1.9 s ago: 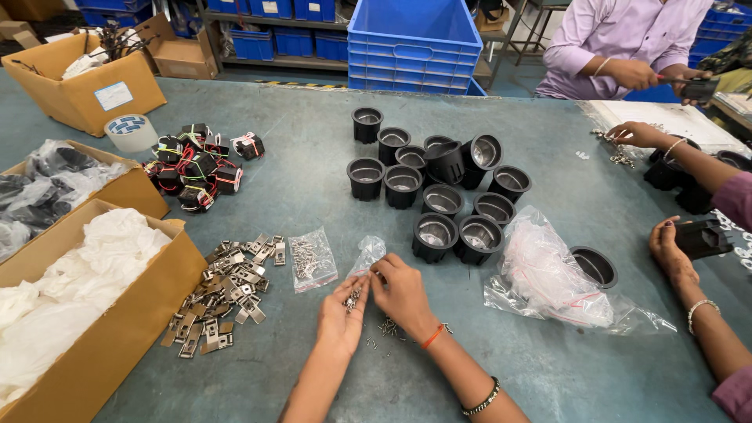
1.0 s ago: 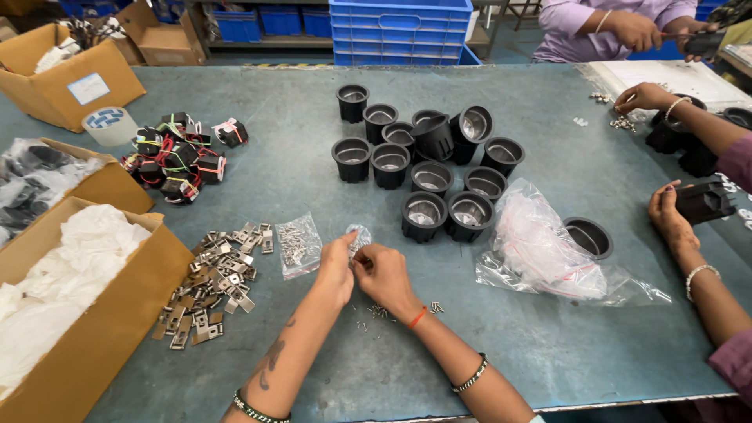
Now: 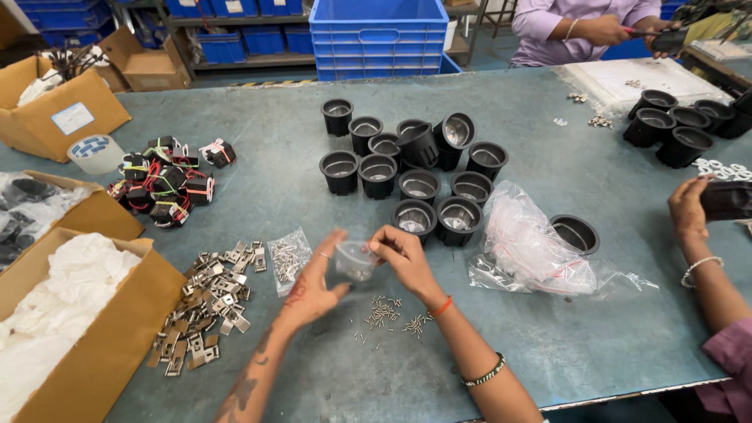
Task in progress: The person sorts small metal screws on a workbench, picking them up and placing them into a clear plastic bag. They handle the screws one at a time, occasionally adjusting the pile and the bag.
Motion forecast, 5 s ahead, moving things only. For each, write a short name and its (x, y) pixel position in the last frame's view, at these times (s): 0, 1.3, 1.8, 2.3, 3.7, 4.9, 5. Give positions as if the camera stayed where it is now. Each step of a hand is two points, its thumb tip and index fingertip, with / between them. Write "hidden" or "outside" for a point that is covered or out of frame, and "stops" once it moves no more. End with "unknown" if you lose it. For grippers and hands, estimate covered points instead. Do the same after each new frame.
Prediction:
small clear zip bag with screws: (354, 261) (372, 244) (358, 247) (361, 244) (376, 265) (377, 272) (377, 272)
left hand: (352, 279)/(346, 225) (357, 266)/(357, 259) (365, 273)/(367, 259) (368, 280)/(365, 256) (368, 273)/(363, 262) (360, 268)/(363, 263) (362, 268)/(363, 263)
right hand: (374, 243)/(372, 249) (381, 272)/(380, 257) (387, 270)/(384, 257) (393, 260)/(387, 253) (392, 258)/(388, 253) (392, 262)/(391, 258) (393, 261)/(392, 259)

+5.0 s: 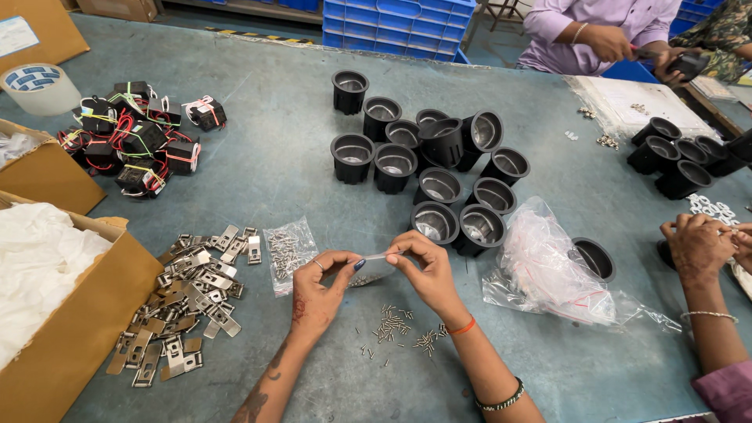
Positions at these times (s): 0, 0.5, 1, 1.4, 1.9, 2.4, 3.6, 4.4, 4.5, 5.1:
large clear bag of zip bags: (545, 269) (545, 269) (545, 269) (545, 269) (545, 269) (545, 269) (525, 258) (526, 259) (525, 257) (518, 244)
left hand: (355, 263)/(357, 258) (359, 265)/(362, 259) (360, 268)/(364, 260) (360, 267)/(363, 261) (355, 272)/(359, 266) (344, 274)/(345, 266) (352, 286)/(352, 270) (340, 280)/(347, 260) (339, 276)/(348, 258) (525, 320)/(557, 291)
right hand: (389, 259)/(388, 256) (385, 261)/(384, 258) (383, 262)/(385, 260) (379, 269)/(382, 264) (372, 271)/(373, 264) (360, 270)/(362, 265) (594, 308)/(583, 295) (604, 320)/(594, 303) (587, 311)/(579, 295) (534, 306)/(532, 305)

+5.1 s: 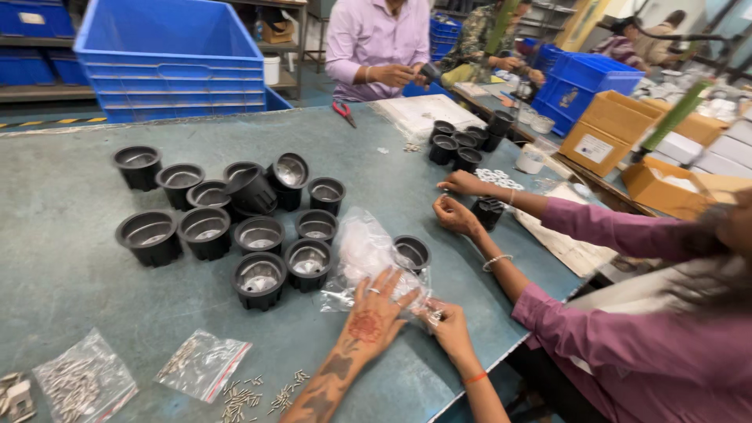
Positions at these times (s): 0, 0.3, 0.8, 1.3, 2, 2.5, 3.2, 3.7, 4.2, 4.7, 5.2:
small empty clear zip bag: hidden hidden (447, 306) (447, 317) (239, 321) (228, 300) (268, 311) (237, 291) (217, 279) (218, 287) (237, 289)
pile of loose small screws: (244, 399) (244, 399) (244, 399) (244, 399) (244, 399) (244, 399) (244, 399) (244, 399) (248, 417) (305, 379) hidden
left hand: (409, 323)/(422, 285) (408, 320)/(414, 287) (398, 329)/(407, 293) (412, 337)/(413, 312) (209, 326)/(208, 320) (234, 351)/(224, 338) (250, 363)/(259, 339) (206, 339)/(210, 316) (200, 327)/(203, 308) (200, 332)/(200, 312) (215, 332)/(217, 312)
right hand: (415, 306)/(414, 305) (432, 306)/(433, 312) (448, 304)/(457, 289) (456, 326)/(465, 313) (267, 323)/(248, 298) (248, 355)/(258, 319) (271, 339)/(267, 331) (326, 331)/(318, 325) (267, 385)/(251, 368) (241, 420)/(245, 409) (278, 383)/(283, 374)

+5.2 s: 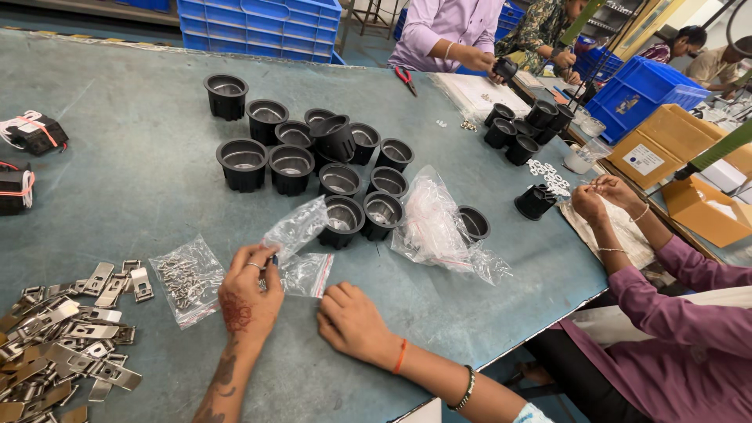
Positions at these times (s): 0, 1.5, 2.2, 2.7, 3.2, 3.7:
small empty clear zip bag: (296, 228) (332, 272) (321, 263) (338, 264) (332, 258) (330, 258)
left hand: (272, 263)/(276, 246) (327, 303)/(330, 292) (319, 286)/(316, 275) (348, 298)/(344, 281) (343, 293)/(342, 281) (340, 287)/(334, 278)
right hand: (321, 319)/(327, 313) (380, 325)/(362, 313) (371, 306)/(363, 301) (354, 292)/(346, 283) (343, 286)/(339, 275) (361, 274)/(354, 268)

